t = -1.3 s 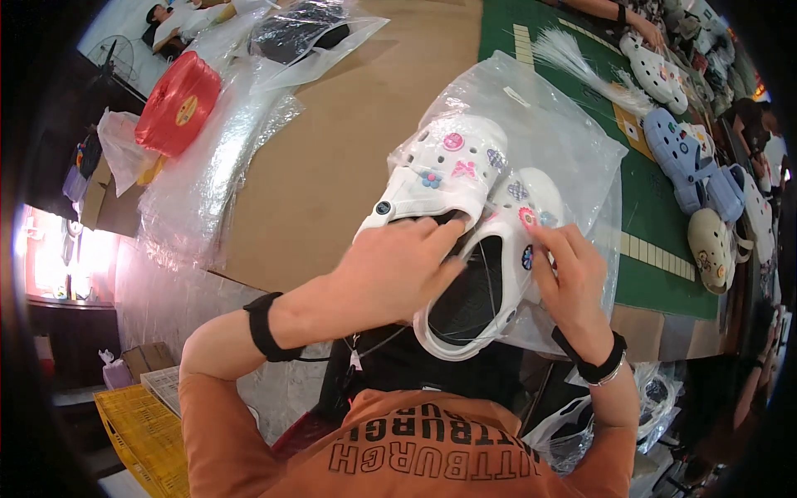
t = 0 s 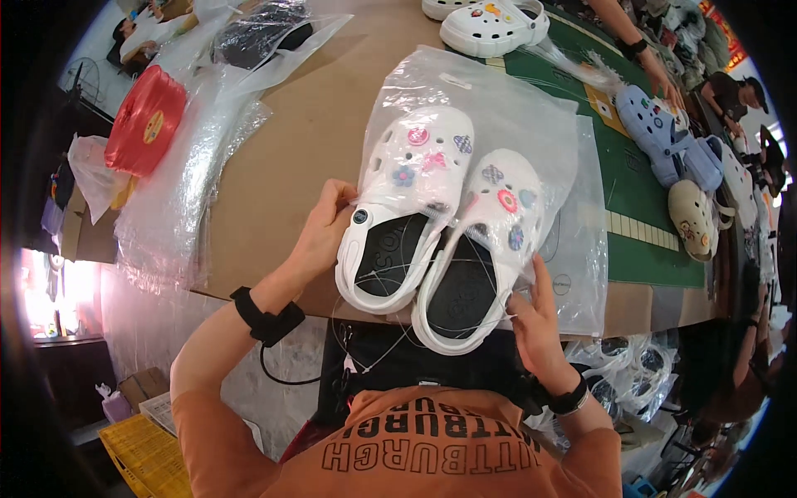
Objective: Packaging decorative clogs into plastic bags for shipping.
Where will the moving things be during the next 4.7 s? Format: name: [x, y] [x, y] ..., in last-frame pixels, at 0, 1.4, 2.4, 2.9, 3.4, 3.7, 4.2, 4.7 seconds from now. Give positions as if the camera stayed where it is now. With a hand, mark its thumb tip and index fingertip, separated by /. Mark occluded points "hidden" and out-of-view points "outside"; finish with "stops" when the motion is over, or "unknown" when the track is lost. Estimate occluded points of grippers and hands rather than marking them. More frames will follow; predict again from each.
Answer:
white clog with pink charms: [405, 199] outside [412, 110] [412, 110] [419, 102] [412, 114] stops
white clog with pink charms: [482, 243] hidden [499, 128] [499, 128] [503, 123] [497, 127] stops
clear plastic bag with barcode label: [471, 156] [502, 24] [439, 165] [440, 153] [448, 152] [448, 156] [444, 160] [440, 166]

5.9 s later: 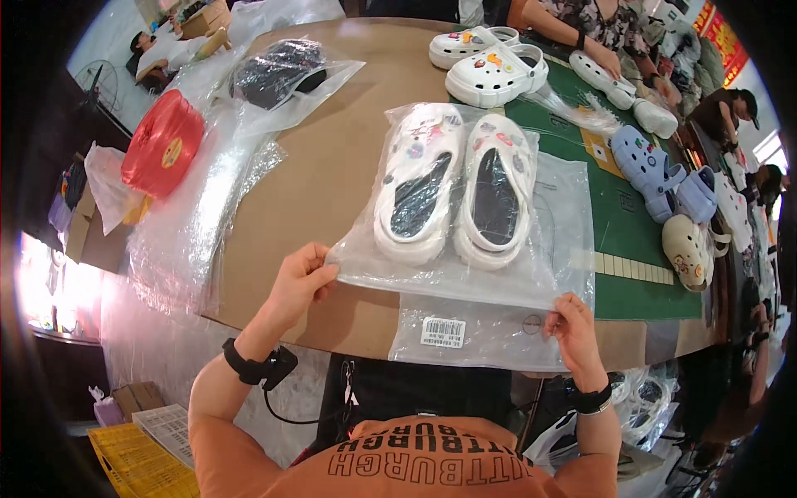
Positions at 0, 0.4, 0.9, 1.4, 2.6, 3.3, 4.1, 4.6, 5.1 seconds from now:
white clog with pink charms: [417, 181] [409, 176] [393, 173] [379, 178] [703, 390] hidden hidden hidden hidden
white clog with pink charms: [496, 187] [490, 185] [482, 183] [466, 177] [711, 399] [659, 415] hidden hidden hidden
clear plastic bag with barcode label: [451, 212] [455, 216] [451, 208] [449, 206] [702, 391] [656, 415] [757, 298] stops
left hand: [336, 265]/[337, 266] [334, 272]/[332, 227] [343, 255]/[337, 206] [340, 235]/[350, 219] [481, 292]/[487, 282] [466, 322]/[472, 312] [421, 304]/[435, 282] [413, 276]/[430, 255] [392, 224]/[402, 201]
right hand: [560, 300]/[558, 311] [544, 273]/[536, 267] [484, 250]/[483, 230] [470, 238]/[453, 235] [691, 423]/[693, 419] [649, 443]/[648, 451] [578, 291]/[580, 266] [591, 269]/[591, 248] [613, 206]/[611, 191]

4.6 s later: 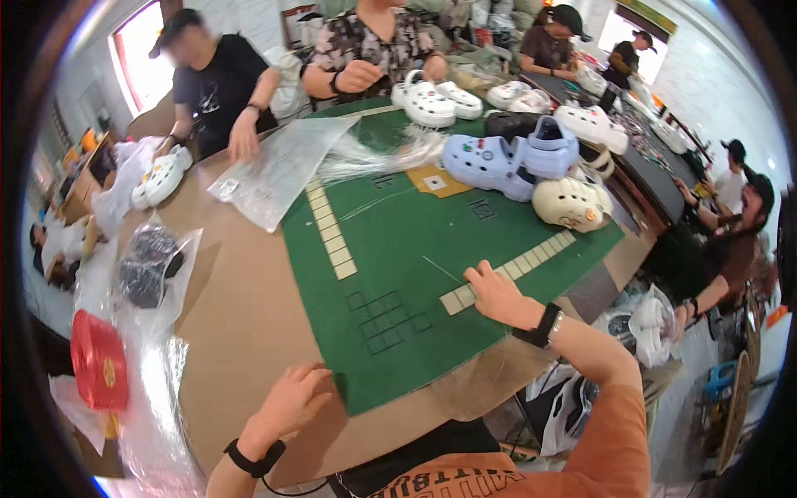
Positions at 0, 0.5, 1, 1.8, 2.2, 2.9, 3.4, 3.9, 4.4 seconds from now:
light blue clog with charms: [486, 164] [486, 164] [486, 164] [486, 164] [486, 164] [509, 108] [412, 228] [416, 230] [425, 262]
light blue clog with charms: [548, 148] [548, 148] [548, 148] [548, 148] [557, 146] [557, 138] [495, 219] [514, 242] [493, 250]
left hand: [329, 399]/[332, 375] [292, 363]/[290, 340] [315, 339]/[314, 317] [329, 324]/[326, 297] [331, 333]/[327, 305] [342, 313]/[341, 288] [422, 278]/[412, 222] [431, 273]/[410, 232] [417, 271]/[407, 242]
right hand: [485, 294]/[473, 278] [474, 228]/[464, 216] [649, 117]/[648, 117] [601, 151]/[601, 142] [530, 161]/[522, 149] [537, 108]/[549, 106] [453, 252]/[458, 233] [531, 226]/[523, 212] [525, 283]/[518, 265]

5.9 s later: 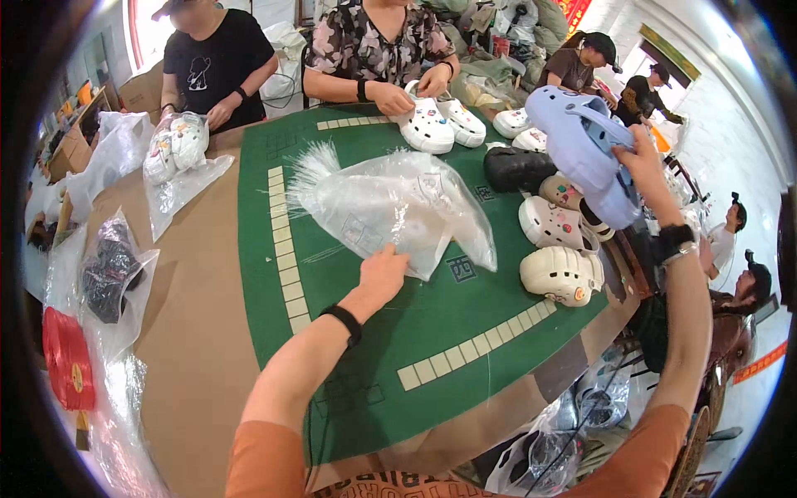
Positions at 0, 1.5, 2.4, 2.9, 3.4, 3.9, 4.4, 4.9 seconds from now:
light blue clog with charms: [567, 134] [471, 197] stops
light blue clog with charms: [604, 168] [530, 185] stops
frosted plastic bag printed SLIPPER: [398, 209] [385, 379] [244, 335] [291, 311] [255, 421] [258, 412] [279, 396] [279, 396]
left hand: [403, 267]/[403, 263] [221, 339]/[235, 321] [142, 318]/[146, 290] [183, 320]/[189, 300] [195, 375]/[194, 355] [190, 403]/[172, 369] [202, 366]/[182, 328] [283, 450]/[289, 416]
right hand: [615, 149]/[620, 139] [462, 396]/[436, 329] [405, 247]/[375, 244] [510, 262]/[494, 235] outside [349, 407]/[337, 384] [410, 412]/[403, 386] [417, 356]/[416, 353]

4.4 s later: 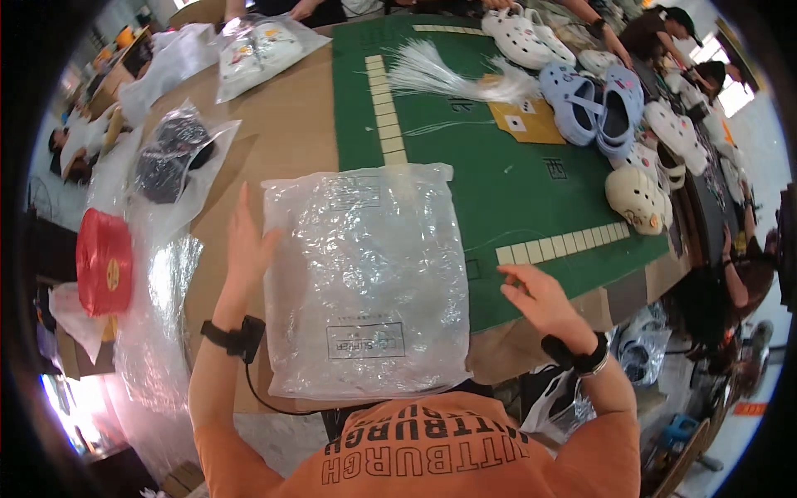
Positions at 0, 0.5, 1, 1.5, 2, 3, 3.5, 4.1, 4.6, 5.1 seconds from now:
white clog with colorful charms: hidden [345, 71] [345, 71] [345, 71] [345, 71] [326, 75] [223, 142] [215, 246] [212, 236] [212, 236]
white clog with colorful charms: hidden hidden hidden [314, 39] [314, 39] [299, 34] [192, 73] [178, 287] [180, 274] [180, 274]
left hand: [278, 235]/[262, 193] [353, 336]/[371, 293] [361, 340]/[370, 299] [374, 342]/[380, 302] [385, 339]/[391, 299] [381, 350]/[394, 307] [220, 226]/[201, 194] [153, 321]/[159, 303] [154, 324]/[158, 308] [166, 210]/[146, 174]
right hand: [505, 298]/[500, 269] [511, 245]/[512, 242] [531, 152]/[529, 151] [518, 113]/[517, 107] [448, 38]/[448, 29] [329, 16]/[332, 15] [241, 55]/[245, 52] [417, 70]/[435, 36] [527, 51]/[568, 39] [415, 35]/[442, 29]

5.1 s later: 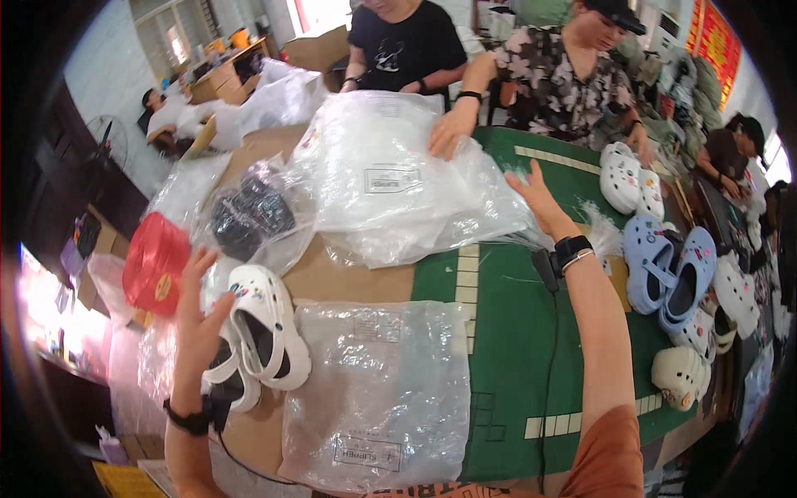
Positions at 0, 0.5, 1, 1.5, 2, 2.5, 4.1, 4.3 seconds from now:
frosted plastic bag printed SLIPPER: [386, 168] [377, 163] [390, 159] [359, 118] [401, 267] [339, 191] [413, 380] [401, 380]
loose frosted plastic bags: [467, 212] [457, 218] [445, 218] [422, 224] [382, 174] [382, 174] [378, 162] [377, 156]
left hand: [225, 301]/[211, 256] [396, 229]/[395, 184] [373, 200]/[372, 197] [334, 181]/[340, 172] [416, 322]/[414, 312] [278, 238]/[267, 183] [401, 226]/[401, 218] [389, 186]/[383, 189]
right hand: [507, 175]/[535, 162] [478, 189]/[500, 184] [481, 216]/[494, 195] [490, 253]/[503, 222] [457, 321]/[463, 295] [498, 311]/[493, 285] [464, 400]/[451, 385] [466, 399]/[452, 384]

